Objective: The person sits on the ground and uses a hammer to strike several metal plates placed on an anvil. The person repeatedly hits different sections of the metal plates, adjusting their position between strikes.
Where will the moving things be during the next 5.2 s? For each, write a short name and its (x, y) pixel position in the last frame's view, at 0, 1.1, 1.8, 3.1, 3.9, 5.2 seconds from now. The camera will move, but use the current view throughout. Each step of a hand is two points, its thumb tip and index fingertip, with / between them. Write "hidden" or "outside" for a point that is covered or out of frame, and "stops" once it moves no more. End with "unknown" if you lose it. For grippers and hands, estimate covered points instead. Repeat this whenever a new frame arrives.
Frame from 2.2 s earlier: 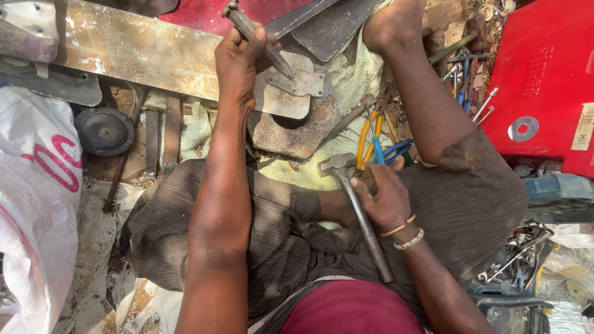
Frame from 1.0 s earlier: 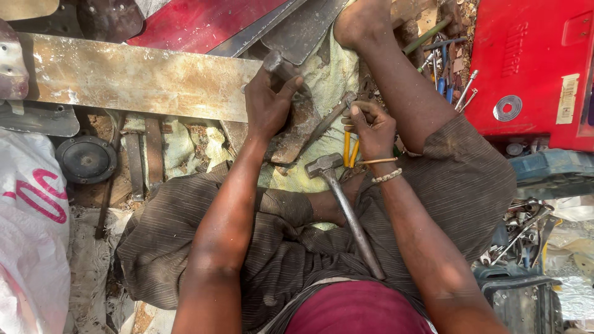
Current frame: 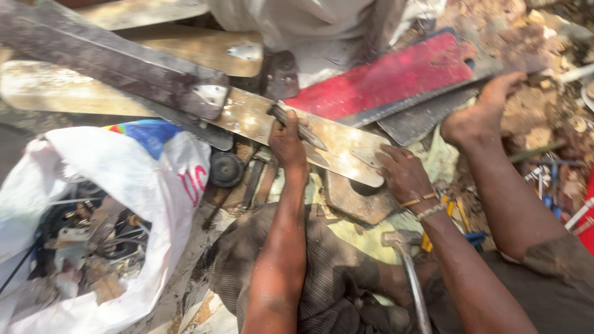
steel chisel punch: (297, 127) (267, 175) (327, 178) stops
beige metal fan blade: (278, 125) (281, 116) (292, 115) (311, 141) stops
red metal fan blade: (385, 82) (385, 82) (385, 82) (385, 82) (417, 108) (511, 166)
left hand: (294, 109)/(300, 115) (271, 149)/(266, 155) (325, 128)/(322, 134) (303, 115)/(287, 106) (305, 115)/(295, 120) (460, 181)/(454, 175)
right hand: (377, 172)/(378, 154) (335, 231)/(329, 211) (450, 276)/(444, 263) (433, 281)/(426, 266) (447, 275)/(453, 255) (481, 247)/(466, 238)

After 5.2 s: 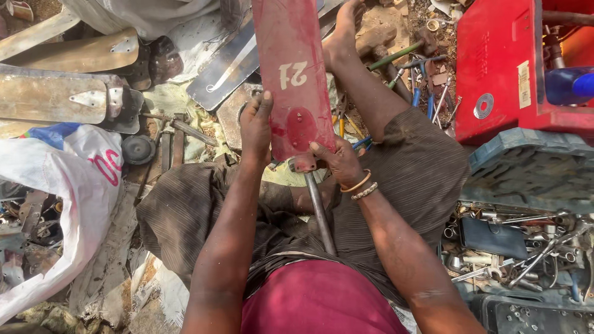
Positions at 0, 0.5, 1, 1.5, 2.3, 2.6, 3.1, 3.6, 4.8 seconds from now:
metal hammer: (316, 206) (316, 206) (336, 200) (329, 195) (309, 133) (371, 49) (391, 51) (372, 51) (314, 121)
red metal fan blade: (291, 70) (230, 94) (220, 105) (222, 101) (221, 117) (220, 108) (224, 111) (223, 112) (215, 102)
left hand: (265, 94)/(274, 94) (272, 117)/(270, 114) (251, 125)/(237, 129) (239, 108)/(232, 110) (242, 116)/(225, 116) (243, 118)/(230, 117) (243, 119)/(231, 118) (242, 118)/(230, 117) (237, 113)/(228, 114)
right hand: (316, 144)/(311, 143) (316, 165)/(319, 135) (322, 200)/(328, 185) (319, 190)/(321, 190) (311, 138)/(317, 130) (340, 64)/(361, 53) (336, 83)/(350, 79) (325, 85)/(335, 88) (312, 137)/(320, 133)

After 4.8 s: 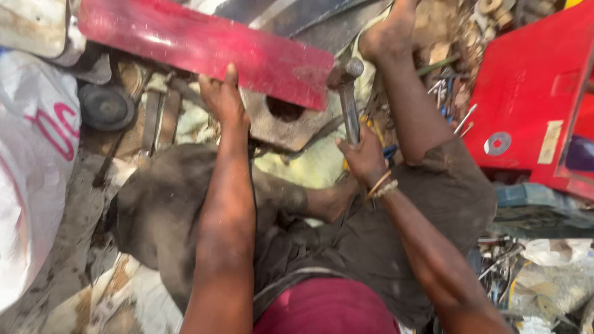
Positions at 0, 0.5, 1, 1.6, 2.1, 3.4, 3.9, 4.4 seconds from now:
metal hammer: (353, 125) (354, 126) (348, 135) (367, 158) (379, 162) (443, 79) (408, 87) (374, 161)
red metal fan blade: (206, 48) (215, 51) (213, 60) (212, 76) (226, 71) (228, 57) (233, 62) (238, 64)
left hand: (239, 75)/(223, 71) (238, 73)/(219, 68) (239, 76)/(223, 76) (237, 74)/(220, 77) (234, 82)/(220, 95) (242, 83)/(223, 93) (246, 76)/(232, 92) (235, 75)/(212, 83)
right hand: (342, 142)/(351, 139) (337, 147)/(346, 143) (335, 148)/(343, 141) (346, 160)/(355, 154) (363, 174)/(371, 174) (397, 127)/(409, 130) (381, 124)/(391, 119) (349, 176)/(358, 178)

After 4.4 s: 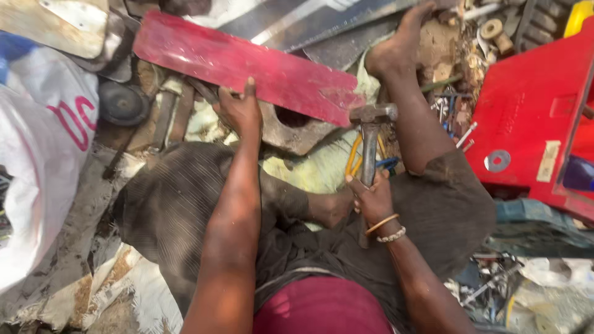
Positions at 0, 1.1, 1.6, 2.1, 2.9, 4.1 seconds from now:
metal hammer: (368, 165) (335, 210) stops
steel chisel punch: (205, 92) (196, 106) (160, 84) (276, 35) (301, 44) (309, 53)
red metal fan blade: (246, 69) (243, 75) (230, 47) (231, 44) (225, 47) (228, 54)
left hand: (243, 78)/(220, 85) (207, 98)/(184, 101) (156, 76)/(164, 82) (289, 43)/(286, 42) (313, 58)/(310, 47) (317, 67)/(313, 59)
right hand: (344, 179)/(353, 181) (350, 121)/(334, 97) (342, 93)/(326, 85) (297, 116)/(303, 78) stops

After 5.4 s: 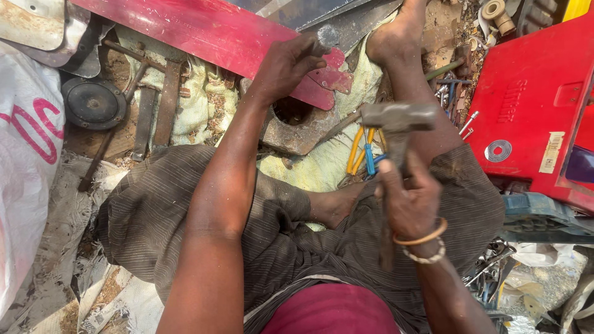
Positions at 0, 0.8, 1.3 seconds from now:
metal hammer: (394, 172) (528, 67) (511, 57)
right hand: (389, 171)/(397, 152) (422, 71)/(447, 42) (410, 89)/(422, 86)

